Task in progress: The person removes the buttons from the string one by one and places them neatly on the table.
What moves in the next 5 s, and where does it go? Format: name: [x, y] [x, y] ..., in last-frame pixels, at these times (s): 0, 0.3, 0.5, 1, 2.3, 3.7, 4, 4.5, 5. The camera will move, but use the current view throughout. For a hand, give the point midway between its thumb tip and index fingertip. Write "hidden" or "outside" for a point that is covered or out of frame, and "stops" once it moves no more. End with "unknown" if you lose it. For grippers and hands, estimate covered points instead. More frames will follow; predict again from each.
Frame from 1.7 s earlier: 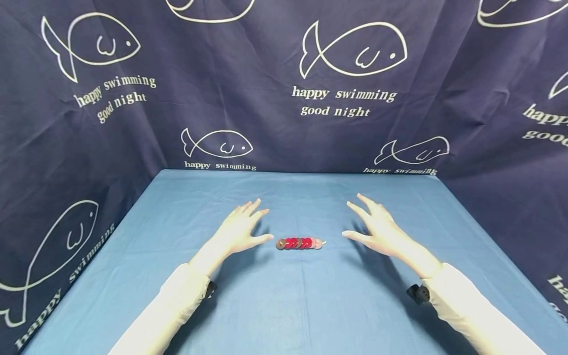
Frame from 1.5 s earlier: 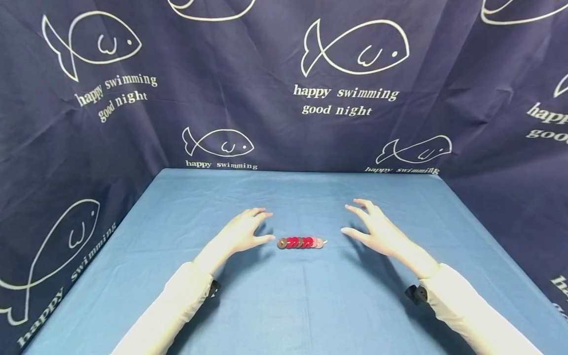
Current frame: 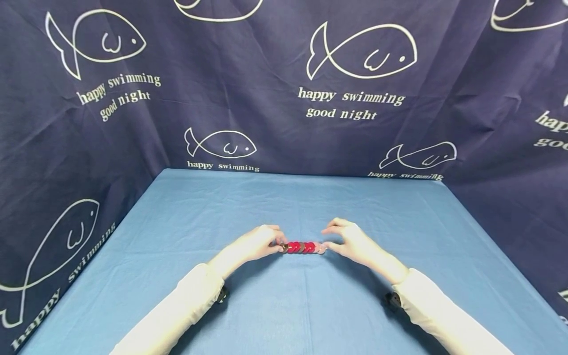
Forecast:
pink button: [321, 248] [321, 248] [320, 248] [321, 250] [321, 249] [324, 246] [327, 247] [330, 246] [332, 245]
right hand: [329, 241] [326, 245] [325, 245] [323, 252] [323, 250] [329, 249] [331, 249] [334, 249] [337, 249]

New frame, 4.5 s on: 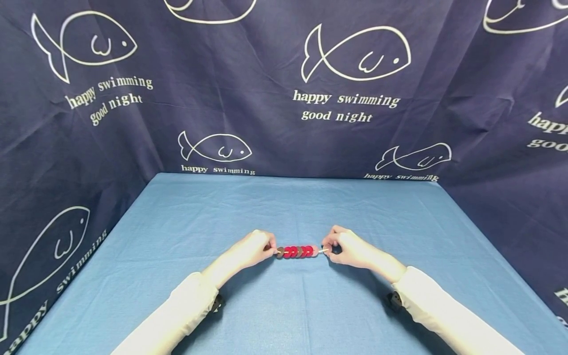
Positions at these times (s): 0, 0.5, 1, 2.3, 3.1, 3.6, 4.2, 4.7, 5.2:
pink button: [328, 249] [330, 249] [333, 249] [341, 251] [340, 252] [339, 251] hidden hidden hidden
right hand: [331, 253] [334, 253] [338, 252] [345, 254] [343, 252] [342, 250] [333, 250] [325, 251] [319, 253]

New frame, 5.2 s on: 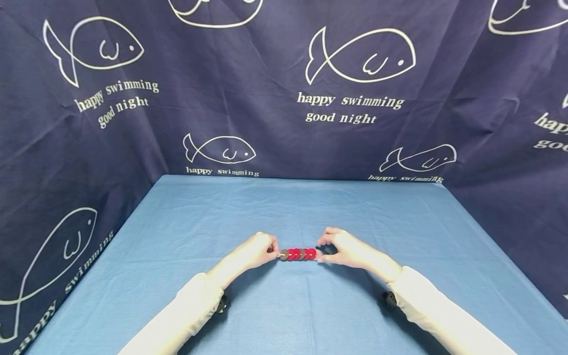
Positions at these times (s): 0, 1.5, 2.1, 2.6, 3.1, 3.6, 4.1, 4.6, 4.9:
pink button: [319, 255] [318, 255] [319, 252] [320, 251] [323, 251] [325, 251] stops

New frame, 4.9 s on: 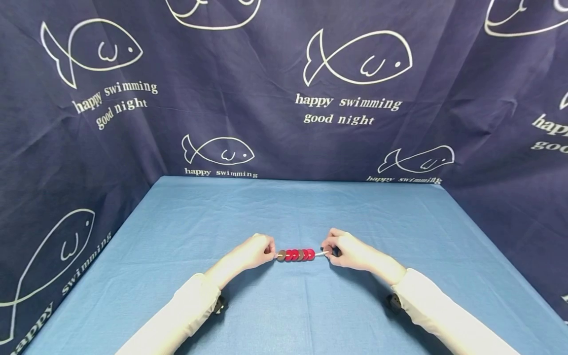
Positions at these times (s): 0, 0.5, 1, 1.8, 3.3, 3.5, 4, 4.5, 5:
pink button: [328, 250] [330, 251] [332, 251] [337, 249] [351, 250] [353, 251] [356, 252] stops
right hand: [331, 256] [334, 256] [337, 255] [342, 253] [356, 251] [358, 250] [361, 253] [360, 256] [360, 258]

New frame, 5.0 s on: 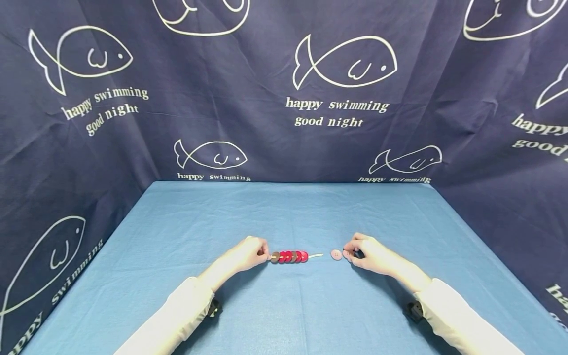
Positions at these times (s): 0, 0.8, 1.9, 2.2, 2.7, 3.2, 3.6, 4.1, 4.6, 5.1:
right hand: [352, 258] [351, 253] [343, 249] [338, 249] [331, 249] [323, 250] [317, 252] [310, 254] [307, 256] [304, 258]

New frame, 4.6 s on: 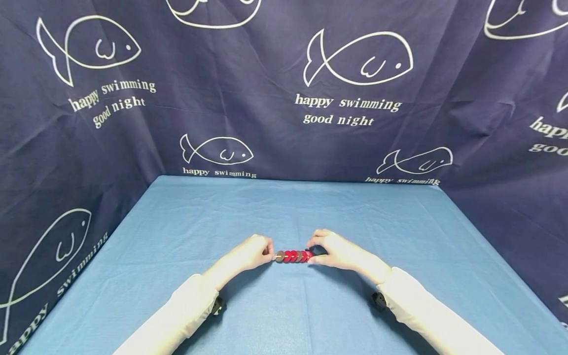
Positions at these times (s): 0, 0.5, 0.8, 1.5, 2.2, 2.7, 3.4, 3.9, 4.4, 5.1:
red button: [309, 256] [308, 255] [309, 256] [309, 255] [310, 252] [312, 251] [313, 252] [317, 252] [319, 251] [324, 252]
right hand: [313, 257] [311, 258] [310, 260] [311, 261] [311, 258] [313, 257] [316, 257] [320, 256] [324, 256] [328, 256]

